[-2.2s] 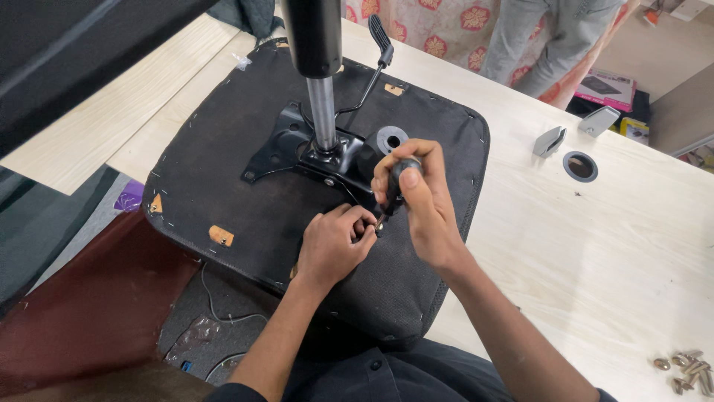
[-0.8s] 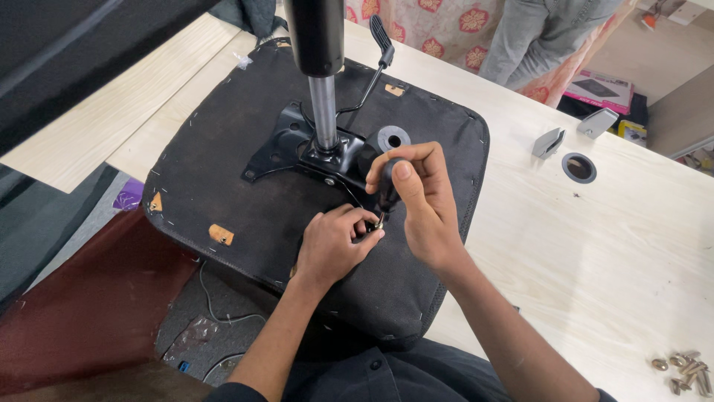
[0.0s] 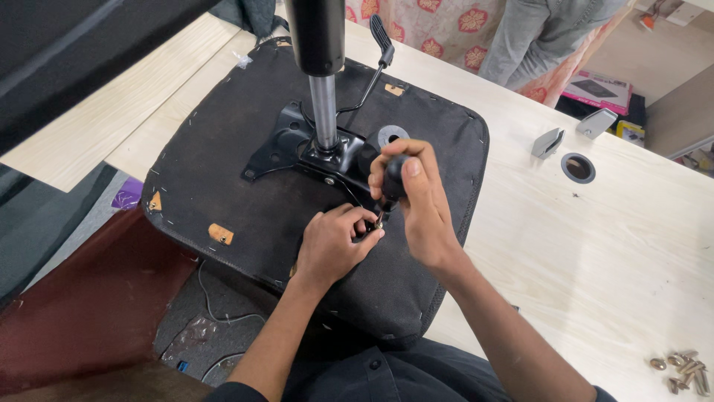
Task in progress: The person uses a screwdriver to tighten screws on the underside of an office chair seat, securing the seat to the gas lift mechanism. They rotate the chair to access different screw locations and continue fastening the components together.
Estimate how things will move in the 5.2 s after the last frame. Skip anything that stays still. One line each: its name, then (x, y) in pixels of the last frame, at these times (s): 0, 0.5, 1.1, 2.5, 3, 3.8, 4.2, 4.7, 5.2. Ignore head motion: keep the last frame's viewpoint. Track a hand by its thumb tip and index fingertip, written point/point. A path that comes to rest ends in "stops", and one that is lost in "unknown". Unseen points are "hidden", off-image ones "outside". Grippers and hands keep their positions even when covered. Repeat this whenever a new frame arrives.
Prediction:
right hand: (413, 159)/(386, 157) (407, 162)/(382, 157) (402, 160)/(401, 148) (419, 160)/(381, 163) (412, 162)/(383, 156) (405, 162)/(399, 158) (409, 166)/(401, 154) (416, 161)/(384, 159) (426, 156)/(396, 153)

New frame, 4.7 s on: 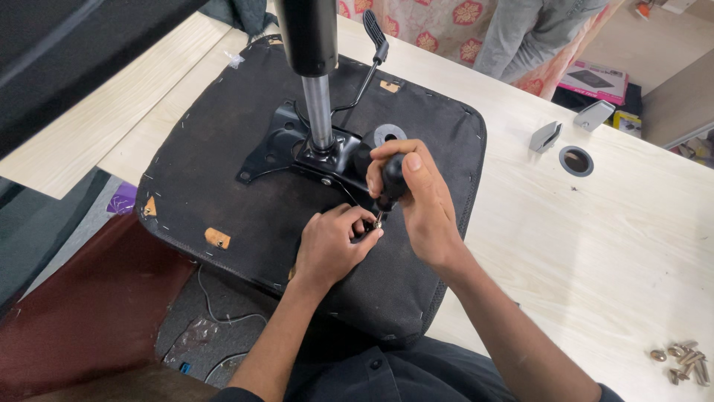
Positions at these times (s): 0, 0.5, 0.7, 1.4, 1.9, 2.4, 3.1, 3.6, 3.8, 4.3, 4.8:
black-handled screwdriver: (389, 191) (396, 188) (395, 188) (388, 187) (391, 191) (386, 194) (383, 191) (402, 192) (396, 189) (397, 194) (474, 250)
metal screw: (378, 224) (377, 224) (377, 225) (376, 226) (377, 226) (377, 226) (377, 226) (378, 222) (372, 218) (409, 230) (451, 243)
left hand: (380, 233)/(372, 224) (381, 232)/(371, 224) (380, 234)/(372, 225) (380, 233)/(371, 225) (379, 233)/(372, 224) (379, 233)/(375, 223) (378, 233)/(373, 224) (373, 226)/(370, 225) (373, 224)/(367, 221) (369, 216)/(363, 216) (446, 244)/(444, 238)
right hand: (411, 158)/(380, 156) (421, 152)/(391, 151) (406, 158)/(404, 150) (406, 160)/(385, 154) (403, 162)/(401, 155) (398, 166)/(390, 167) (398, 165)/(381, 165) (385, 175)/(385, 182) (369, 181)/(373, 181) (375, 196)/(382, 180) (455, 254)/(461, 243)

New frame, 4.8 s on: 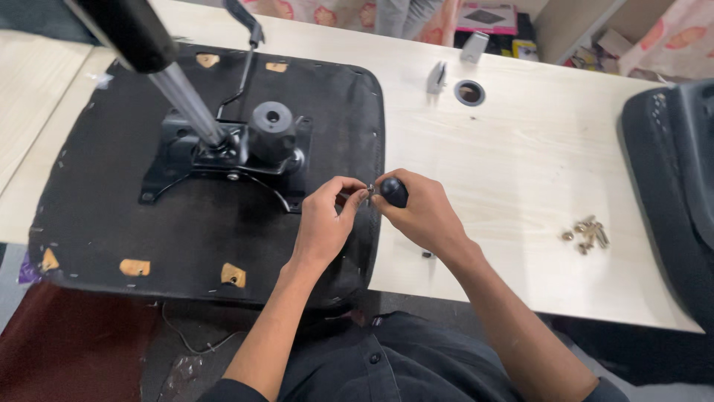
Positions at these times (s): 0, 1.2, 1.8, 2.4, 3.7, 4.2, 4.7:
black-handled screwdriver: (393, 192) (579, 275) (575, 266) (556, 258) (324, 141) (324, 110) (336, 107)
black office chair: (223, 173) (223, 173) (223, 173) (223, 173) (223, 173) (228, 160) (229, 150)
metal screw: (370, 191) (556, 261) hidden hidden hidden hidden hidden
left hand: (365, 192)/(364, 189) (564, 261)/(549, 249) (552, 257)/(551, 246) (543, 250)/(539, 241) (249, 162)/(202, 150) (262, 188)/(207, 171) (249, 200)/(206, 191)
right hand: (376, 200)/(381, 190) (569, 272)/(573, 269) (565, 263)/(573, 261) (548, 260)/(553, 250) (306, 155)/(313, 104) (325, 131)/(308, 95) (325, 120)/(332, 96)

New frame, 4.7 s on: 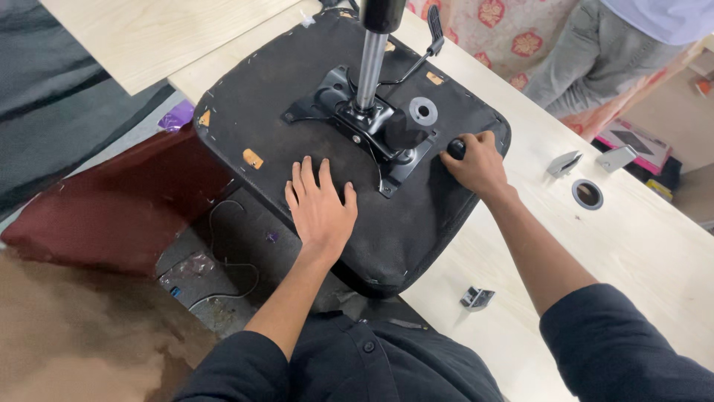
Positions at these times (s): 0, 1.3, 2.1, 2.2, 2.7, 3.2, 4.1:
black-handled screwdriver: (456, 150) (484, 159) (452, 245) (445, 251) (422, 243) (378, 106) (337, 71)
black office chair: (355, 138) (359, 140) (370, 151) (367, 153) (351, 138) (320, 142) (320, 142)
left hand: (348, 187)/(321, 161) (318, 180)/(260, 152) (310, 143)/(294, 96) (307, 142)/(296, 101) (308, 145)/(310, 126) (351, 141)/(358, 123) (349, 123)/(349, 119)
right hand: (441, 156)/(458, 138) (449, 172)/(502, 154) (410, 235)/(476, 242) (401, 241)/(468, 250) (393, 239)/(428, 253) (439, 60)/(410, 77) (361, 34)/(338, 34)

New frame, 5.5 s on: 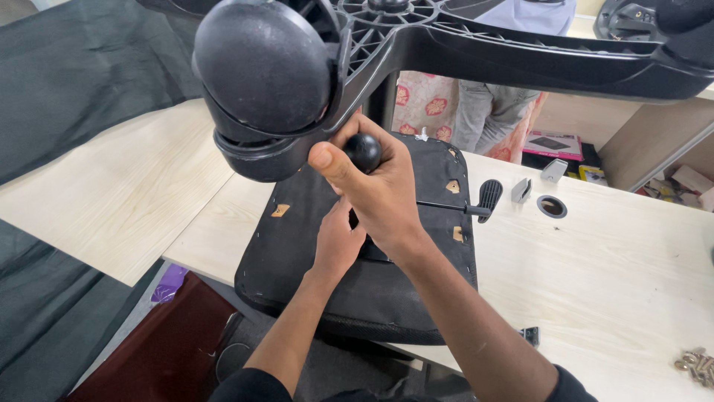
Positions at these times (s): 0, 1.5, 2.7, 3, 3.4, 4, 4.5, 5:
left hand: (372, 213)/(360, 192) (365, 211)/(359, 207) (363, 212)/(360, 207) (363, 211)/(361, 210) stops
right hand: (315, 151)/(333, 164) (341, 159)/(358, 157) (346, 146)/(350, 147) (362, 137)/(343, 145) (369, 134)/(348, 144) (370, 135)/(337, 138) (359, 135)/(344, 133) (338, 147)/(347, 142)

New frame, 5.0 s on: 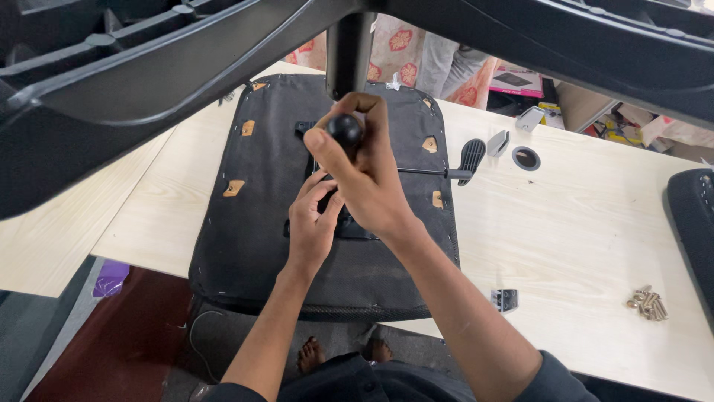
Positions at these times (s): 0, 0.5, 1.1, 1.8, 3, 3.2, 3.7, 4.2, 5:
black-handled screwdriver: (345, 138) (329, 145) (341, 144) (345, 131) (335, 146) (338, 144) (337, 147) (338, 141) (340, 141)
right hand: (324, 130)/(332, 119) (339, 121)/(317, 114) (361, 113)/(326, 108) (336, 120)/(339, 108) (346, 115)/(331, 109) (359, 112)/(327, 106) (346, 116)/(333, 96) (349, 111)/(328, 105) (341, 107)/(340, 102)

